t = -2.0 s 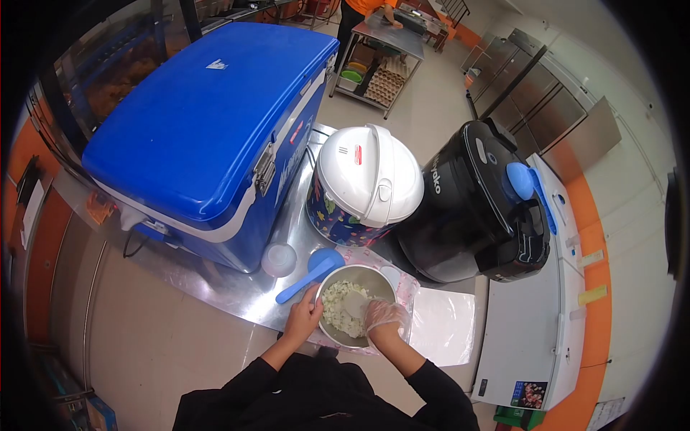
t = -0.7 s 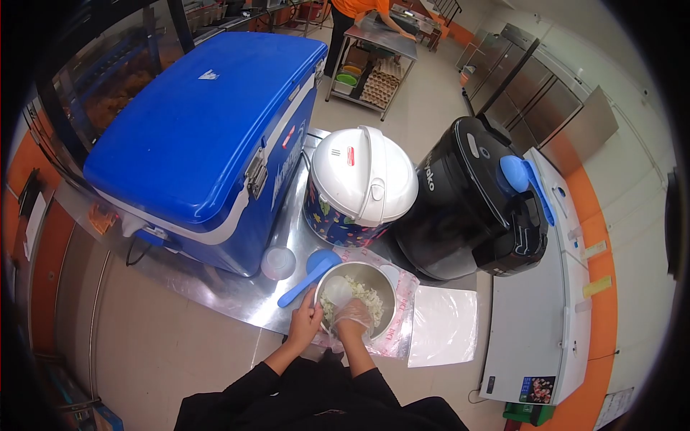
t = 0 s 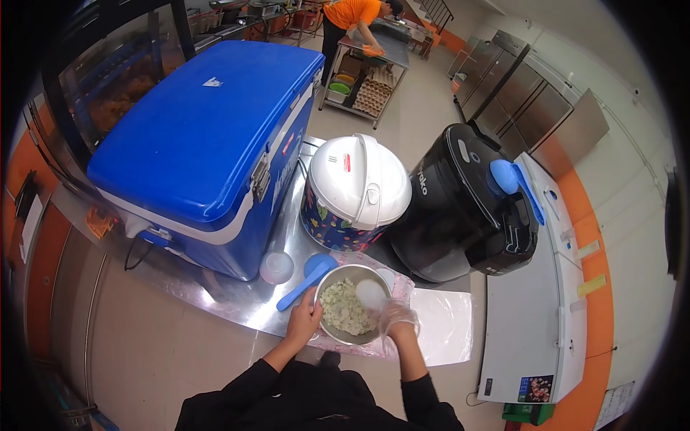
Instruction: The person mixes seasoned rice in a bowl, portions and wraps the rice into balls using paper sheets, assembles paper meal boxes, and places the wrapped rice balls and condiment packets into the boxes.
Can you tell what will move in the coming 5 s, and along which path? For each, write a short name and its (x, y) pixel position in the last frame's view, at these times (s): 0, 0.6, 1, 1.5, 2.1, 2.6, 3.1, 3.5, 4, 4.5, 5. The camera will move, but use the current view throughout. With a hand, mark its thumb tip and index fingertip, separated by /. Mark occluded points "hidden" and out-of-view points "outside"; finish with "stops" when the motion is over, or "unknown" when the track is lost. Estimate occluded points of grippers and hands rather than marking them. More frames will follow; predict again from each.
translucent white rice paddle: (374, 297) (365, 316) (355, 310) (361, 316) (356, 309) (376, 299) (366, 307) (353, 321) (368, 288) (383, 294) (357, 302)
blue rice mold scoop: (313, 277) (313, 277) (313, 277) (313, 277) (313, 277) (313, 277) (313, 277) (313, 277) (317, 272) (325, 286) (321, 279)
left hand: (319, 305)/(316, 289) (320, 304)/(317, 288) (320, 302)/(318, 286) (321, 301)/(321, 282) (322, 294)/(321, 280) (324, 297)/(323, 280) (322, 300)/(321, 283) (324, 302)/(321, 285) (310, 296)/(306, 277) (319, 301)/(312, 293) (320, 298)/(317, 297)
right hand: (374, 311)/(388, 309) (372, 319)/(374, 319) (365, 316)/(369, 317) (372, 316)/(375, 319) (374, 316)/(365, 307) (384, 302)/(382, 295) (375, 316)/(375, 314) (360, 325)/(359, 325) (376, 302)/(375, 299) (390, 297)/(391, 290) (363, 317)/(359, 300)

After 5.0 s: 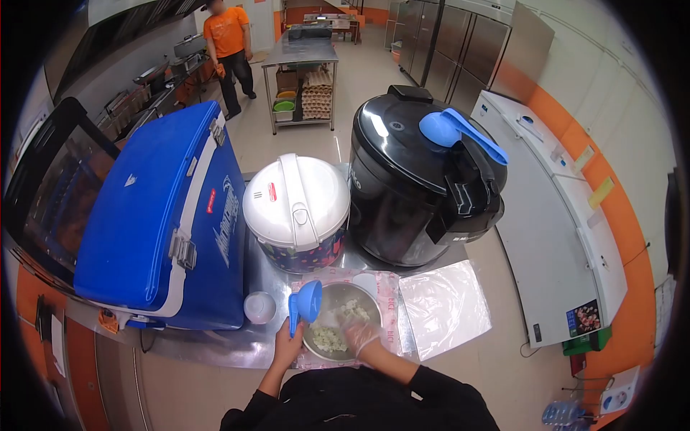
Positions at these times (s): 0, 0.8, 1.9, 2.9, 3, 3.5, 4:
translucent white rice paddle: (340, 316) (350, 323) (356, 349) (360, 306) (360, 325) (369, 326) (370, 359)
blue rice mold scoop: (304, 304) (317, 318) (332, 343) (326, 333) (324, 328) (327, 328) (339, 351)
left hand: (301, 325)/(299, 324) (301, 334)/(289, 322) (323, 350)/(313, 354) (310, 349)/(308, 342) (306, 344)/(303, 336) (307, 338)/(306, 330) (321, 362)/(316, 358)
right hand: (350, 329)/(342, 313) (362, 329)/(351, 313) (356, 366)/(358, 360) (376, 331)/(374, 312) (373, 340)/(365, 326) (384, 337)/(383, 331) (380, 370)/(382, 365)

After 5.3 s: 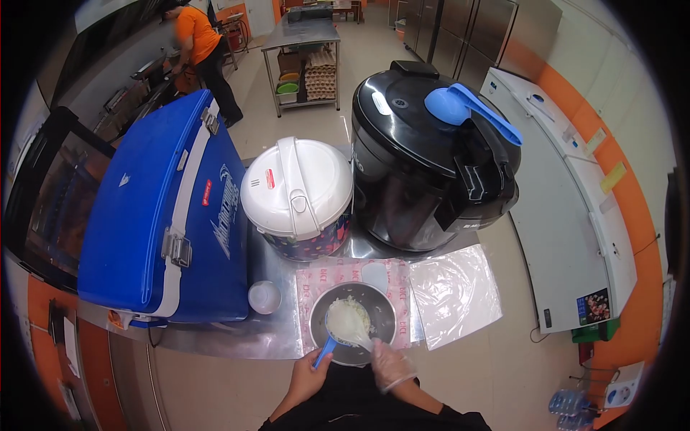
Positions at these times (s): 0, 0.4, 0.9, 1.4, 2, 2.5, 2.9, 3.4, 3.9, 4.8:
translucent white rice paddle: (354, 333) (355, 318) (360, 317) (359, 331) (359, 319) (358, 331) (340, 332) stops
blue rice mold scoop: (342, 329) (339, 333) (338, 323) (336, 321) (337, 326) (324, 317) (324, 302) stops
left hand: (331, 356)/(328, 353) (326, 354)/(322, 352) (328, 349)/(330, 353) (326, 350)/(325, 350) (322, 351)/(319, 347) (306, 342)/(302, 338) (301, 318)/(288, 313) (348, 358)/(344, 329) (491, 283)/(485, 269) (497, 286)/(504, 280)
right hand: (374, 342)/(374, 350) (379, 326)/(382, 339) (382, 333)/(380, 348) (376, 344)/(379, 353) (380, 331)/(384, 348) (356, 343)/(369, 350) (379, 333)/(387, 315) (502, 301)/(501, 302) (494, 302)/(491, 301) (506, 294)/(504, 291)

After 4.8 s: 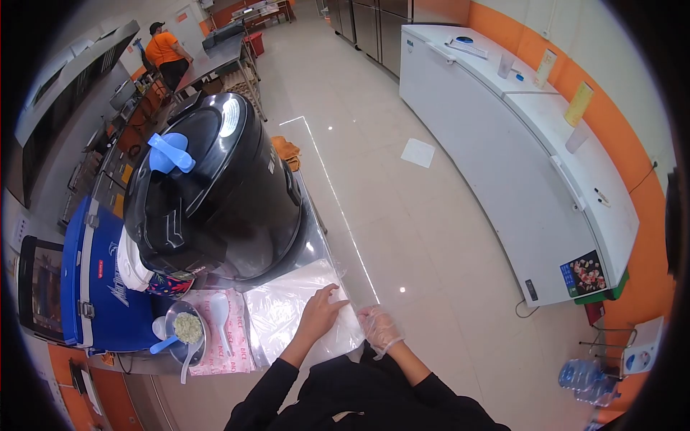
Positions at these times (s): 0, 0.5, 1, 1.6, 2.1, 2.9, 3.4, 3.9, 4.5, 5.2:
white wrapping paper sheet: (302, 314) (302, 314) (302, 314) (302, 314) (302, 314) (302, 316) (302, 314) (308, 310) (274, 351) (293, 318)
left hand: (338, 310)/(348, 302) (347, 310)/(349, 308) (351, 308)/(349, 307) (344, 312)/(349, 307) (347, 312)/(349, 308) (344, 313)/(349, 309) (289, 347)/(268, 334) (278, 343)/(256, 333) (271, 350)/(250, 333) (290, 348)/(249, 331)
right hand: (361, 317)/(360, 313) (364, 319)/(362, 317) (370, 320)/(368, 317) (358, 325)/(360, 320) (359, 326)/(360, 322) (354, 324)/(359, 319) (336, 312)/(347, 311) (357, 292)/(363, 295) (276, 306)/(285, 297) (276, 277)/(284, 269)

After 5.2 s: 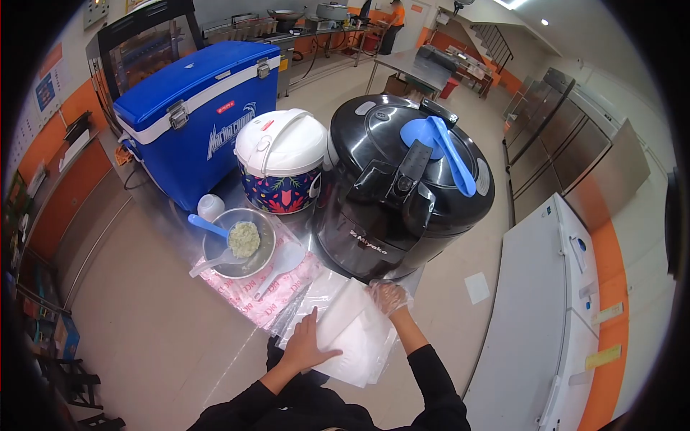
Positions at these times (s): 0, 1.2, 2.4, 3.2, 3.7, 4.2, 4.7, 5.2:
blue rice mold scoop: (235, 236) (236, 227) (348, 320) (353, 328) (339, 321) (341, 322) (271, 259) (244, 257)
white wrapping paper sheet: (351, 331) (344, 314) stops
left hand: (333, 350)/(315, 309) (304, 319)/(309, 307) (341, 337)/(334, 350) (323, 336)/(319, 311) (317, 344)/(308, 307) (305, 355)/(312, 351) (305, 353)/(308, 348) (311, 352)/(314, 343)
right hand: (366, 290)/(374, 290) (195, 219)/(198, 214) (316, 362)/(316, 348) (351, 338)/(337, 337) (339, 344)/(354, 328) (336, 330)/(355, 316) (267, 267)/(283, 245) (320, 295)/(330, 283)

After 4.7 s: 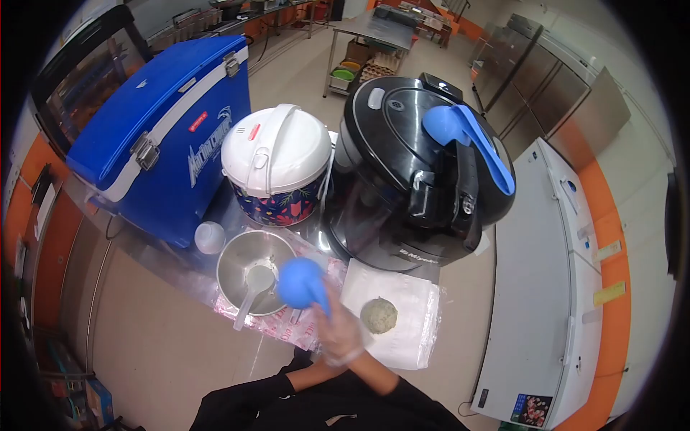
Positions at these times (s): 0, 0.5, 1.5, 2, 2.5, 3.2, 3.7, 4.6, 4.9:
blue rice mold scoop: (305, 287) (266, 286) stops
left hand: (355, 359)/(356, 353) (364, 360)/(364, 350) (360, 363)/(362, 359) (377, 353)/(375, 347) (370, 307)/(364, 304) (355, 305)/(352, 298) (348, 306)/(348, 303) (343, 308)/(341, 299) (354, 324)/(344, 306)
right hand: (315, 308)/(324, 278) (371, 313)/(375, 296) (408, 360)/(407, 354) (396, 358)/(400, 349) (411, 317)/(411, 319) (412, 315)/(416, 309) (406, 324)/(409, 317) (379, 350)/(385, 333) (372, 372)/(371, 360)

